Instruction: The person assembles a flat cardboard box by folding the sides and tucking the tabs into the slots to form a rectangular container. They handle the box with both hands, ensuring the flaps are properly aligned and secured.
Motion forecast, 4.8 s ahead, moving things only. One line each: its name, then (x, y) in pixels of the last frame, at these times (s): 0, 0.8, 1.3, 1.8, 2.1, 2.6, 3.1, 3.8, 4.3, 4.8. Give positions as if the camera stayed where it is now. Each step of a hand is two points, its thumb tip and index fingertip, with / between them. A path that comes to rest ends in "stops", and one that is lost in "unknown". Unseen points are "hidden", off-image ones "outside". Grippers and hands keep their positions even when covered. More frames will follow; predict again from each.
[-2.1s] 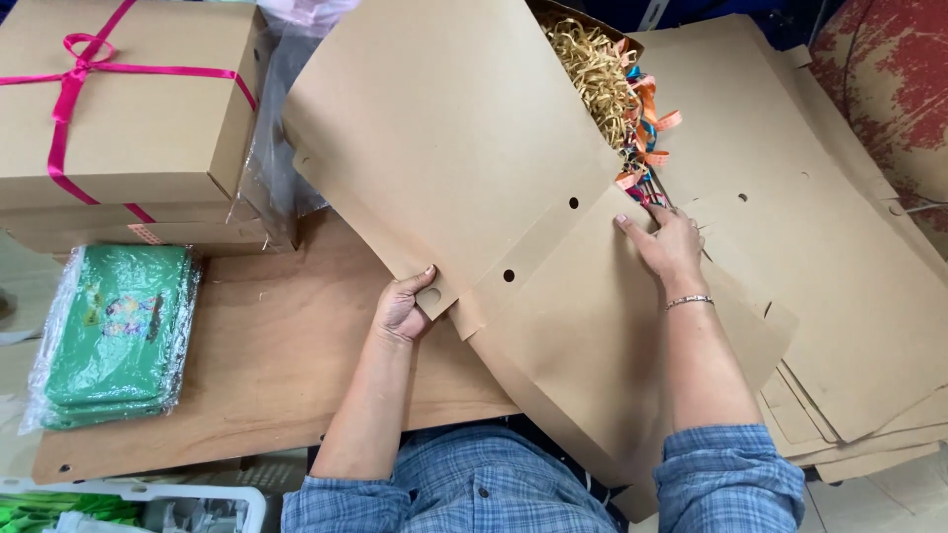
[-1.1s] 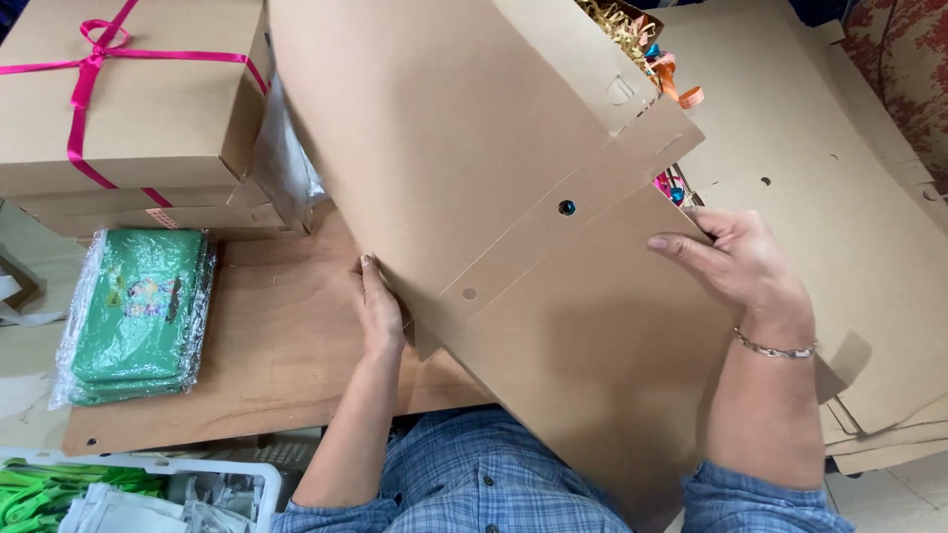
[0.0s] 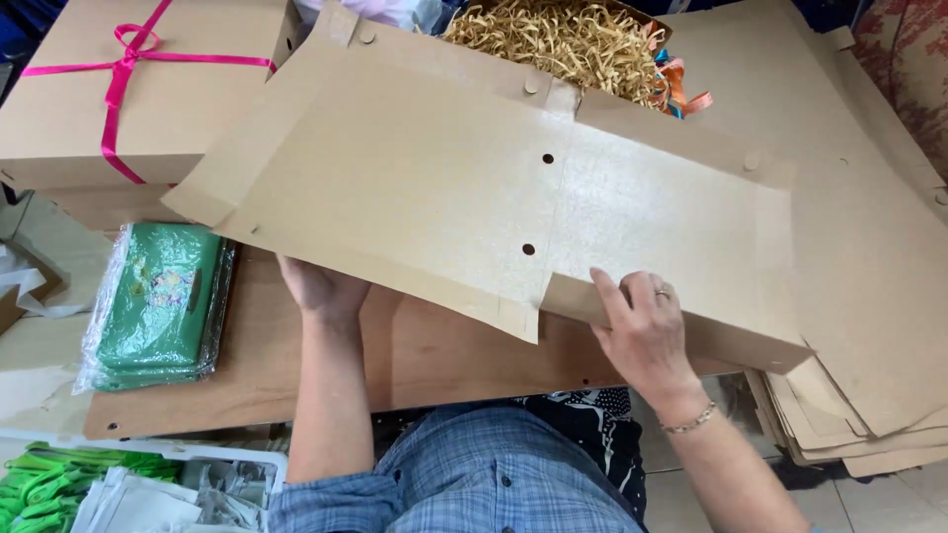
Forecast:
brown cardboard folding box: (526, 204) (526, 247) (531, 231) (537, 222) (538, 218) (542, 208) (538, 191) (528, 188) (532, 191) (535, 190)
left hand: (270, 203)/(313, 170) (453, 343)/(437, 285) (497, 412)/(505, 354) (517, 359)/(514, 324) (522, 331)/(522, 325) (536, 286)/(537, 286) (524, 242)/(525, 240) (515, 235)/(515, 238) (517, 244)/(515, 234) (523, 238)/(521, 234)
right hand: (599, 312)/(597, 277) (580, 348)/(577, 348) (595, 340)/(596, 330) (594, 343)/(588, 325) (574, 326)/(571, 319) (585, 263)/(609, 233) (565, 249)/(615, 208) (533, 242)/(571, 197) (548, 250)/(581, 209) (502, 282)/(505, 262)

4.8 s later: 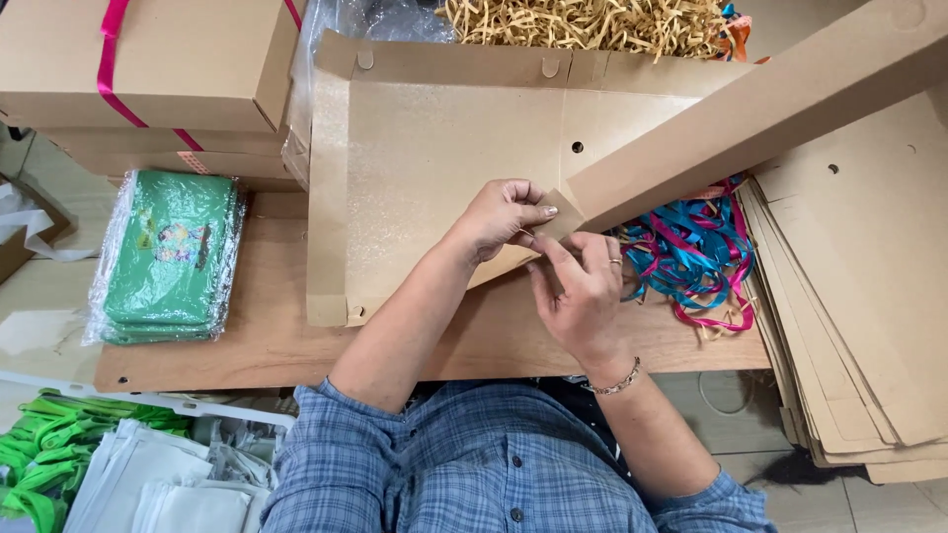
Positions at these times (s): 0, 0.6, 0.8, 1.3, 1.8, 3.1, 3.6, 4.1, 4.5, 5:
brown cardboard folding box: (575, 160) (572, 163) (572, 162) (574, 160) (605, 159) (630, 213) (490, 232) (459, 181) (476, 208) (471, 198)
left hand: (553, 212)/(551, 206) (559, 234)/(562, 232) (552, 234)/(554, 233) (548, 232)/(548, 232) (643, 215)/(647, 214) (633, 283)/(608, 248) (617, 302)/(611, 256) (621, 321)/(607, 288) (632, 328)/(609, 313) (610, 273)/(621, 281)
right hand: (531, 260)/(537, 239) (529, 264)/(537, 263) (528, 269)/(532, 262) (540, 254)/(548, 258) (629, 249)/(645, 255) (678, 265)/(735, 257) (585, 318)/(607, 275) (538, 271)/(557, 216) (553, 286)/(561, 234) (606, 345)/(625, 300)

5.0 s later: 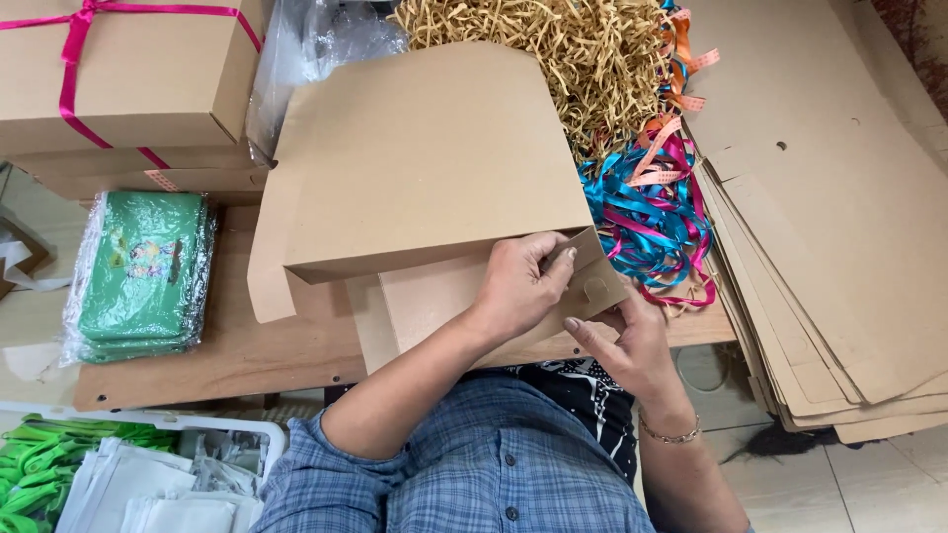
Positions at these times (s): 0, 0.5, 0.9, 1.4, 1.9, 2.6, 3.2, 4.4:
brown cardboard folding box: (430, 192) (410, 186) (398, 174) (404, 185) (405, 183) (413, 188) (411, 186) (420, 183)
left hand: (567, 254)/(579, 260) (544, 239)/(547, 237) (528, 225)/(521, 221) (545, 245)/(540, 239) (543, 244)/(542, 236) (543, 264)/(545, 254) (539, 268)/(548, 249) (546, 253)/(556, 246)
right hand: (572, 325)/(587, 281) (583, 260)/(572, 255) (564, 262)/(556, 251) (551, 275)/(547, 282) (561, 262)/(557, 273) (559, 253)/(554, 264) (563, 252)/(555, 262) (571, 243)/(567, 256)

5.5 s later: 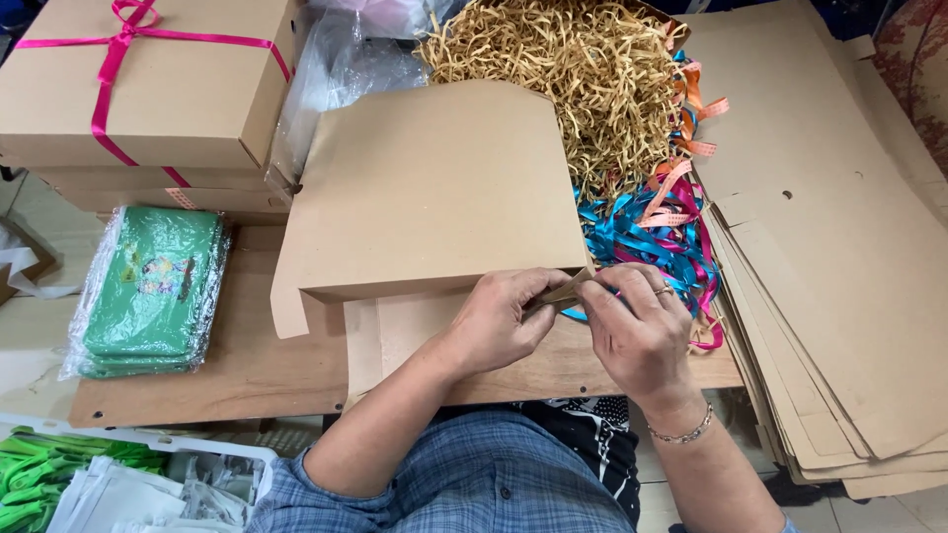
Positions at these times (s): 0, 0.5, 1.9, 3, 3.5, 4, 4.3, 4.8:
brown cardboard folding box: (437, 219) (431, 217) (445, 198) (458, 255) (461, 261) (464, 264) (461, 259) (461, 254)
left hand: (556, 305)/(576, 287) (546, 308)/(562, 294) (558, 305)/(560, 305) (535, 368)/(519, 371) (353, 279)/(333, 285) (363, 291)/(342, 291) (361, 290)/(344, 271) (407, 229)/(404, 217)
right hand: (583, 281)/(580, 292) (577, 285)/(570, 298) (580, 296)/(579, 303) (594, 360)/(584, 356) (590, 358)/(590, 346) (590, 354)/(593, 345) (558, 374)/(579, 357) (454, 423)/(475, 396)

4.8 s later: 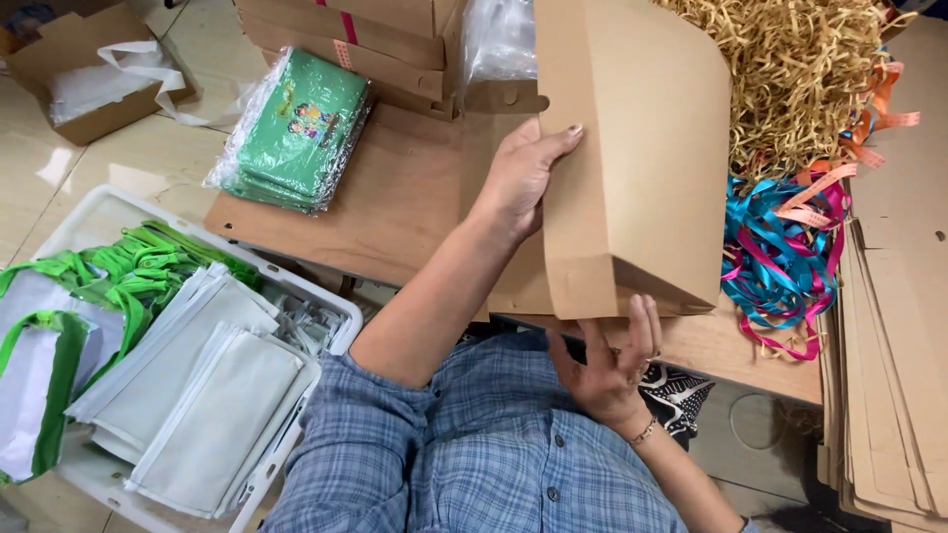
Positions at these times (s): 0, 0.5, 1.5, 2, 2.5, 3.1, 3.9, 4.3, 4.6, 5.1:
brown cardboard folding box: (622, 170) (649, 175) (689, 160) (700, 162) (679, 146) (692, 139) (687, 150) (684, 148) (678, 144) (676, 147)
left hand: (580, 129)/(576, 119) (609, 111)/(607, 104) (736, 261)/(724, 288) (712, 221)/(673, 250) (706, 243)/(712, 231) (727, 252)/(713, 253) (733, 269)/(721, 268) (730, 268)/(731, 260) (725, 268)/(718, 247) (720, 277)/(716, 270)
right hand: (549, 330)/(582, 310) (599, 302)/(604, 317) (670, 284)/(733, 290) (725, 271)/(720, 275) (738, 278)/(750, 277) (747, 266)/(760, 266) (763, 263)/(770, 268) (756, 257)/(765, 266) (730, 271)/(756, 271) (725, 270)/(741, 279)

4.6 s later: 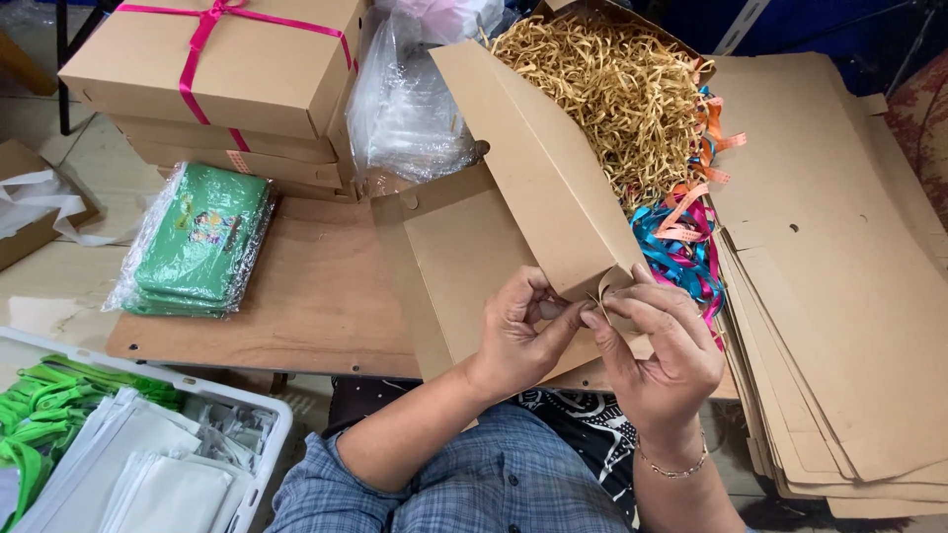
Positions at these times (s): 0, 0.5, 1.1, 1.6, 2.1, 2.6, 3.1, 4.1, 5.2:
brown cardboard folding box: (521, 207) (522, 209) (521, 212) (514, 224) (515, 265) (529, 272) (550, 271) (635, 220) (546, 210)
left hand: (591, 305)/(580, 287) (589, 313)/(583, 308) (582, 314)/(584, 308) (564, 384)/(562, 352) (414, 180)/(381, 176) (426, 203)/(398, 211) (434, 232)/(421, 234) (477, 218)/(462, 211) (494, 273)/(482, 206)
right hand: (585, 310)/(605, 306) (583, 309)/(599, 314) (590, 312)/(608, 306) (570, 337)/(608, 298) (597, 363)/(626, 334) (650, 324)/(637, 328) (622, 321)/(634, 308) (773, 214)/(778, 224) (481, 342)/(519, 257)

